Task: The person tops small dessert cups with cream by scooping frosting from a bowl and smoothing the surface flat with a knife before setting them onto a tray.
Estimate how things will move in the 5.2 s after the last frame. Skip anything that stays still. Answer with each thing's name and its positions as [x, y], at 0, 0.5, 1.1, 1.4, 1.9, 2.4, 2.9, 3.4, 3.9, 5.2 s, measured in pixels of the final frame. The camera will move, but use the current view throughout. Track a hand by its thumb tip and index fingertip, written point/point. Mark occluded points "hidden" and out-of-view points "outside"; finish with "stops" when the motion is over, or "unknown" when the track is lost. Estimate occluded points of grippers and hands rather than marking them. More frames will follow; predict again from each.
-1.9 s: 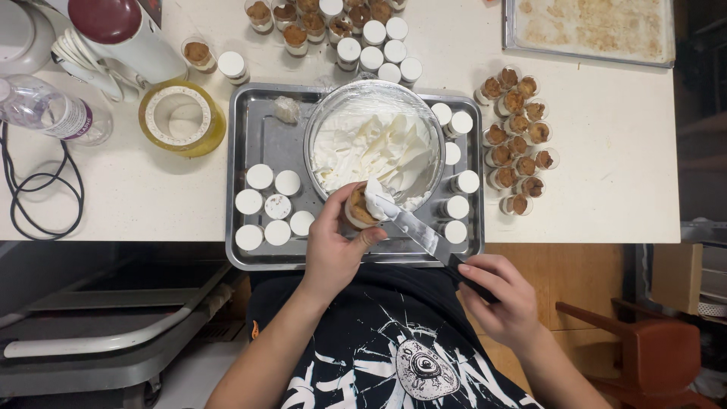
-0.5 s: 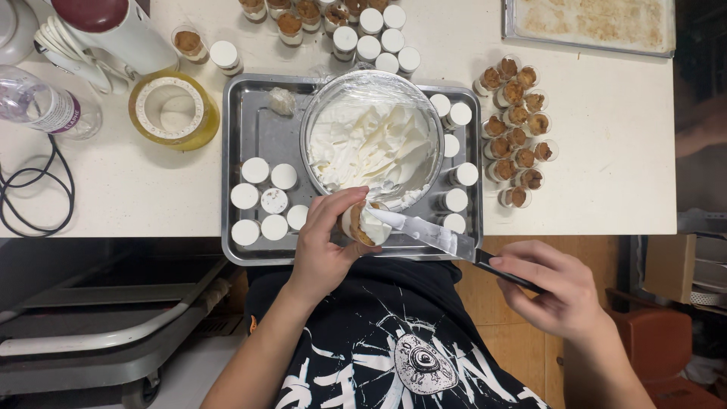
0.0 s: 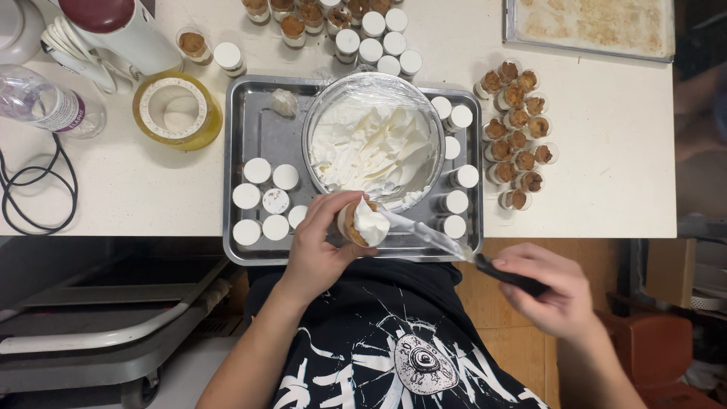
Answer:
black-handled knife: [457, 249] [449, 252] [441, 249] [445, 255] [448, 255] [440, 252] [452, 254] [429, 264] [451, 216] [434, 215]
small clear dessert cup: [362, 223] [336, 208] [353, 236] [352, 236] [354, 236] [362, 235] [341, 220] [352, 230] [309, 212] [356, 210]
left hand: [378, 248]/[360, 195] [353, 236]/[339, 185] [343, 264]/[356, 218] [344, 261]/[355, 218] [346, 264]/[356, 217] [348, 258]/[362, 215] [319, 238]/[344, 200] [329, 246]/[355, 206] [289, 233]/[314, 190] [330, 189]/[365, 201]
right hand: [504, 285]/[497, 265] [494, 280]/[487, 267] [489, 285]/[474, 260] [496, 293]/[481, 269] [498, 292]/[484, 270] [483, 286]/[476, 264] [507, 289]/[490, 261] [484, 284]/[457, 270] [492, 249]/[480, 224] [462, 267]/[458, 243]

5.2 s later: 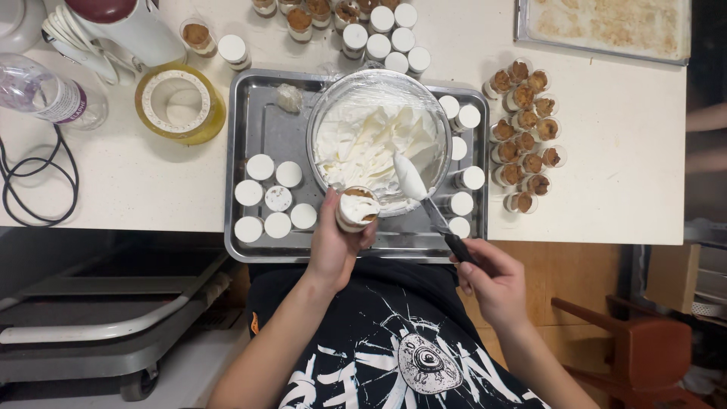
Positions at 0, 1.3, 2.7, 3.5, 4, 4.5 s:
black-handled knife: [435, 215] [447, 253] [456, 247] [456, 248] [446, 243] [430, 225]
small clear dessert cup: [357, 210] [359, 232] [365, 229] [364, 221] [356, 212] [354, 218]
left hand: [330, 189]/[366, 202] [336, 197]/[371, 216] [339, 196]/[378, 209] [332, 201]/[365, 200] [323, 195]/[374, 202] [311, 202]/[351, 194]
right hand: [463, 267]/[459, 243] [487, 284]/[482, 266] [497, 278]/[489, 261] [497, 280]/[492, 264] [480, 278]/[477, 260] [470, 274]/[463, 247]

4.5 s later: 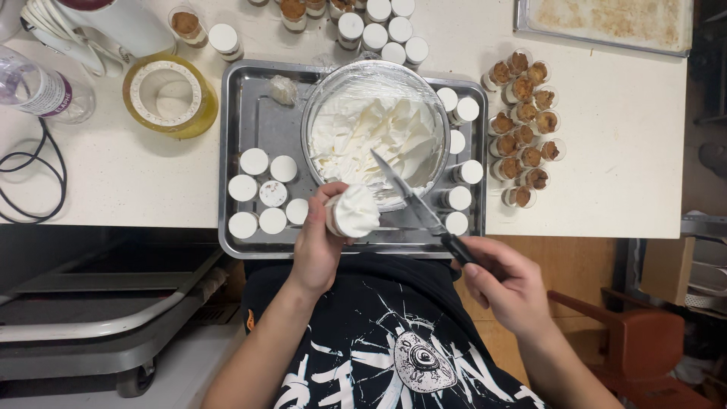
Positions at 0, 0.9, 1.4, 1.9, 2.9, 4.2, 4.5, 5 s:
black-handled knife: [429, 220] [417, 237] [418, 247] [435, 212] [392, 243] [414, 249] [402, 265] [425, 220]
small clear dessert cup: [352, 214] [356, 219] [348, 204] [346, 201] [345, 218] [367, 254] [362, 243] [337, 216]
left hand: [308, 197]/[348, 189] [315, 188]/[363, 198] [310, 183]/[349, 189] [311, 182]/[351, 191] [319, 186]/[352, 199] [365, 210]/[375, 244] [361, 210]/[376, 238] [325, 191]/[348, 219]
right hand: [470, 270]/[463, 242] [458, 284]/[451, 257] [462, 284]/[446, 262] [454, 250]/[451, 232] [434, 289]/[421, 264] [462, 277]/[458, 260] [451, 286]/[442, 271] [460, 250]/[449, 235]

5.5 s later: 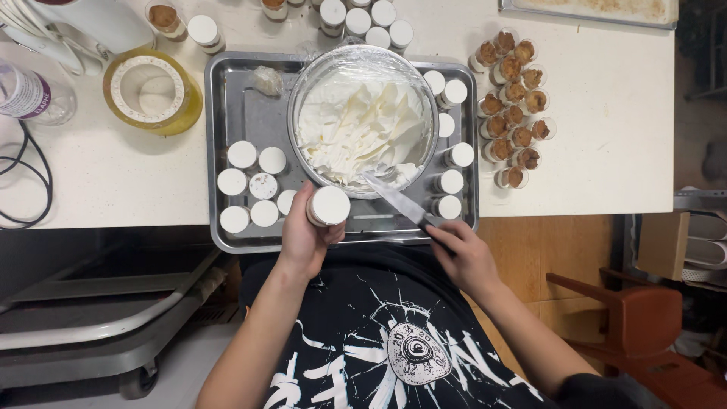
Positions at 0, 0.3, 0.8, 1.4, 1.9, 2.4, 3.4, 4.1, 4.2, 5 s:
black-handled knife: [412, 211] [418, 223] [411, 219] [458, 218] [448, 209] [447, 241] [438, 229] [417, 228] [416, 233] [445, 195]
small clear dessert cup: [327, 207] [327, 203] [328, 205] [345, 215] [342, 218] [344, 231] [338, 201] [354, 195] [353, 196] [340, 206]
left hand: [306, 182]/[333, 209] [308, 179]/[334, 205] [308, 180]/[337, 204] [321, 185]/[347, 200] [318, 188]/[347, 203] [333, 195]/[354, 213] [303, 188]/[337, 185] [326, 201]/[336, 177] [327, 201]/[336, 177] [303, 194]/[342, 183]
right hand: [434, 245]/[429, 228] [446, 252]/[437, 236] [435, 247]/[427, 236] [494, 251]/[489, 227] [487, 229]/[477, 214] [481, 273]/[476, 246] [471, 277]/[467, 248] [451, 278]/[446, 249] [449, 280]/[444, 254] [468, 233]/[466, 212]

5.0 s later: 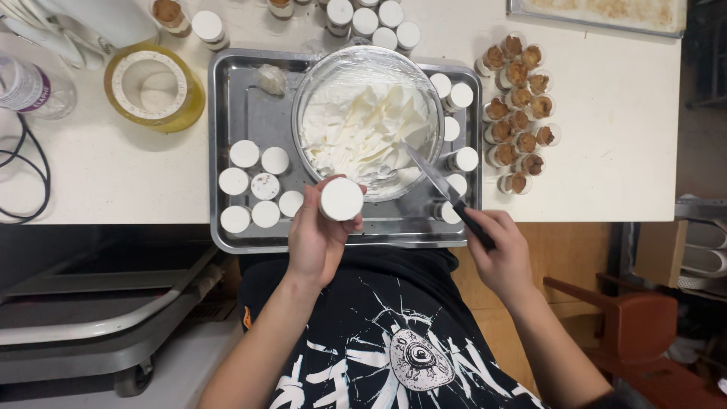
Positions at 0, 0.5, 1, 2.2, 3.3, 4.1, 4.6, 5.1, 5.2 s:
black-handled knife: [448, 192] [484, 234] [403, 234] [418, 216] [409, 223] [409, 218] [415, 225] [447, 195] [447, 195]
small clear dessert cup: [340, 200] [340, 208] [349, 220] [367, 206] [363, 213] [362, 205] [366, 202] [308, 198] [293, 182]
left hand: [303, 187]/[342, 177] [313, 180]/[348, 190] [331, 187]/[360, 206] [349, 226]/[342, 192] [341, 231]/[344, 194] [342, 220]/[340, 189] [342, 218]/[344, 187] [317, 223]/[315, 179] [304, 207]/[299, 167]
right hand: [469, 231]/[468, 210] [503, 278]/[504, 256] [449, 284]/[438, 254] [449, 274]/[438, 246] [442, 281]/[432, 250] [447, 272]/[436, 243] [440, 281]/[444, 253] [463, 253]/[465, 225] [464, 252]/[466, 224]

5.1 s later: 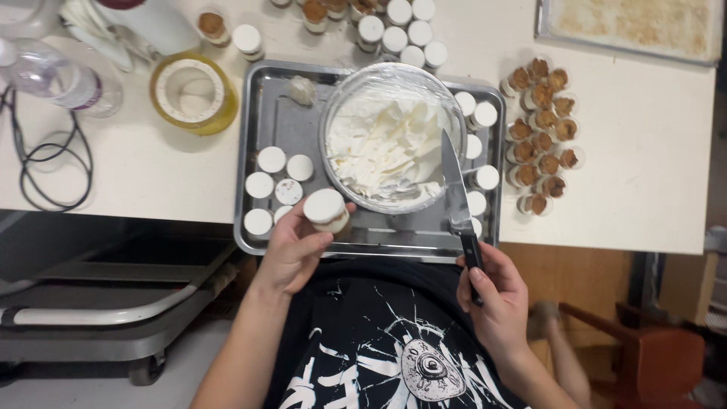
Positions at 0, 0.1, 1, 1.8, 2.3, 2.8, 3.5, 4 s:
black-handled knife: [460, 214] [461, 214] [456, 198] [471, 191] [458, 168] [385, 135] [422, 180] [432, 226]
small clear dessert cup: [326, 211] [312, 196] [262, 133] stops
small clear dessert cup: [214, 27] [214, 27] [214, 27] [207, 4] [267, 172] [298, 238] [323, 211] [376, 206]
left hand: [333, 236]/[333, 194] [322, 220]/[319, 182] [272, 149]/[270, 105] [206, 11]/outside [275, 188]/[255, 156] [315, 253]/[300, 218] [342, 223]/[318, 187] [393, 228]/[374, 185]
right hand: [475, 272]/[477, 244] [476, 271]/[479, 243] [469, 254]/[471, 228] [480, 241]/[484, 218] [493, 204]/[490, 178] [402, 147]/[399, 137] [460, 217]/[450, 199] [453, 268]/[462, 250]

